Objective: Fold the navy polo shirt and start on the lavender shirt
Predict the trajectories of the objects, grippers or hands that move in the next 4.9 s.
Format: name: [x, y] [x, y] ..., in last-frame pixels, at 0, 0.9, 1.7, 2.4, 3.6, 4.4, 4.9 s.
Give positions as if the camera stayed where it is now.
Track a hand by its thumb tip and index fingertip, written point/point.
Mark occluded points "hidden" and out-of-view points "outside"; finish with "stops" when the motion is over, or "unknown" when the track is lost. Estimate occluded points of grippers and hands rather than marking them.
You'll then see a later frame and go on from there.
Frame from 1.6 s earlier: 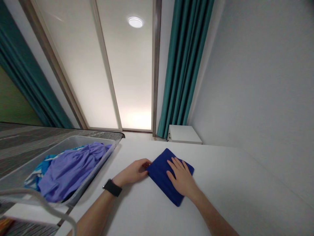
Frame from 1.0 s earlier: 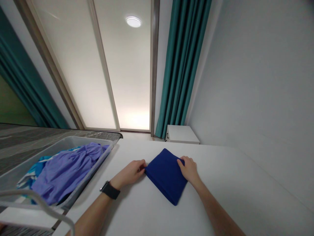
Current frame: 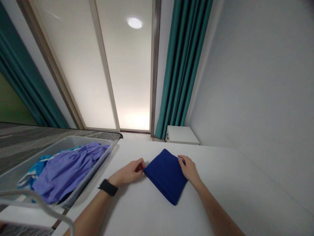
navy polo shirt: [167, 175] [174, 176] [169, 176] [169, 178] [164, 173] stops
left hand: [143, 171]/[144, 170] [159, 189]/[159, 192] [156, 154]/[155, 160] [157, 155]/[157, 158] [176, 190]/[172, 164] [175, 187]/[172, 163] [161, 174]/[158, 158]
right hand: [179, 159]/[177, 157] [180, 165]/[177, 160] [176, 166]/[173, 160] [176, 166]/[172, 161] [186, 158]/[180, 155] [173, 163]/[171, 157] [167, 173]/[167, 160]

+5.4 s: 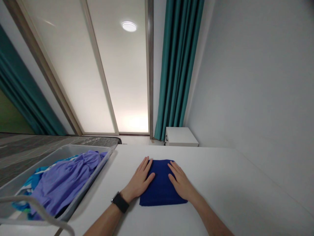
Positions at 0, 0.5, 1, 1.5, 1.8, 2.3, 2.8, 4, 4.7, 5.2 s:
navy polo shirt: [162, 181] [162, 182] [162, 180] [158, 176] [157, 175] [155, 174] [154, 174] [153, 174] [164, 171] [192, 172]
left hand: [153, 174]/[153, 160] [150, 185]/[149, 161] [146, 203]/[153, 169] [138, 164]/[140, 155] [151, 175]/[152, 163] [158, 182]/[160, 168] [142, 167]/[141, 158] [135, 171]/[137, 162] [140, 168]/[143, 164] [171, 176]/[174, 166]
right hand: [170, 174]/[168, 164] [176, 168]/[172, 161] [175, 166]/[172, 159] [175, 178]/[174, 176] [172, 178]/[173, 181] [162, 175]/[161, 164] [165, 174]/[164, 163] [145, 176]/[146, 164] [149, 172]/[153, 160] [178, 171]/[179, 160]

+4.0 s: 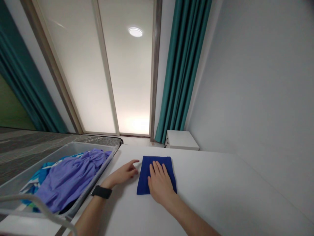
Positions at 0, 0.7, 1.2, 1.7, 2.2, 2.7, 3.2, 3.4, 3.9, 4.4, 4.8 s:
navy polo shirt: [157, 174] [167, 172] [194, 174] [218, 178] [218, 179] [219, 174] [230, 165] [237, 162] [237, 161] [238, 160] [239, 160]
left hand: [139, 170]/[140, 162] [143, 168]/[147, 164] [174, 177]/[177, 167] [197, 175]/[202, 167] [194, 174]/[201, 167] [193, 174]/[201, 167] [194, 174]/[201, 169] [194, 175]/[201, 170] [217, 172]/[221, 167] [233, 176]/[234, 166] [231, 172]/[232, 164]
right hand: [149, 176]/[150, 164] [153, 172]/[156, 161] [181, 173]/[181, 162] [207, 176]/[204, 165] [201, 177]/[202, 166] [201, 184]/[200, 169] [218, 175]/[214, 164] [226, 170]/[221, 162] [254, 173]/[250, 167] [252, 178]/[246, 174] [248, 177]/[244, 172]

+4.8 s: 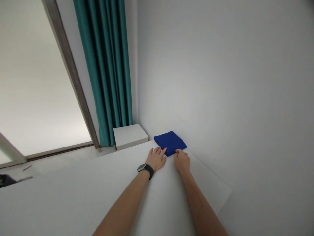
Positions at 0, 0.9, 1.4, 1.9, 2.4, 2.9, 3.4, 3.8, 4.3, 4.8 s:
left hand: [165, 157]/[166, 148] [166, 164]/[169, 153] [165, 165]/[169, 154] [165, 163]/[168, 153] [158, 149]/[157, 141] [154, 145]/[155, 139] [153, 140]/[154, 137] [153, 141]/[156, 137] stops
right hand: [177, 155]/[175, 151] [182, 152]/[182, 145] [181, 152]/[181, 145] [177, 153]/[176, 146] [178, 154]/[178, 147] [179, 155]/[178, 146] [179, 155]/[177, 147] [180, 155]/[178, 148] [173, 154]/[177, 148] [167, 157]/[173, 148]

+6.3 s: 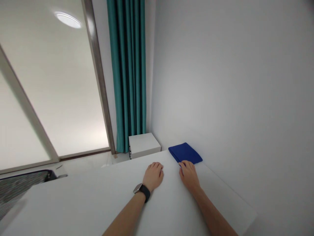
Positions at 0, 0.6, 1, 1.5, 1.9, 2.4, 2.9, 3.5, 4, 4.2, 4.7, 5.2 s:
left hand: [161, 172]/[163, 170] [135, 183]/[137, 180] [96, 198]/[99, 198] [51, 229]/[60, 225] outside outside unknown
right hand: [182, 168]/[178, 164] [151, 182]/[147, 179] [129, 186]/[124, 188] [89, 199]/[83, 201] [72, 209]/[66, 210] [64, 218]/[58, 220] outside outside outside outside outside outside

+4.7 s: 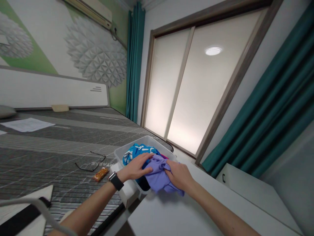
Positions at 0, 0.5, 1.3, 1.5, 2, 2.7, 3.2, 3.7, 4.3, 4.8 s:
lavender shirt: [161, 175] [200, 217] outside outside outside outside [247, 229] [244, 225] [242, 212] [235, 215]
left hand: [153, 169]/[156, 156] [200, 220]/[200, 207] outside [224, 201]/[226, 202] [228, 223]/[235, 221] outside [207, 183]/[209, 181] [224, 215]/[219, 188] [217, 194]/[215, 200] outside
right hand: [166, 169]/[165, 166] [203, 202]/[197, 200] outside outside outside/[269, 232] outside outside outside outside outside

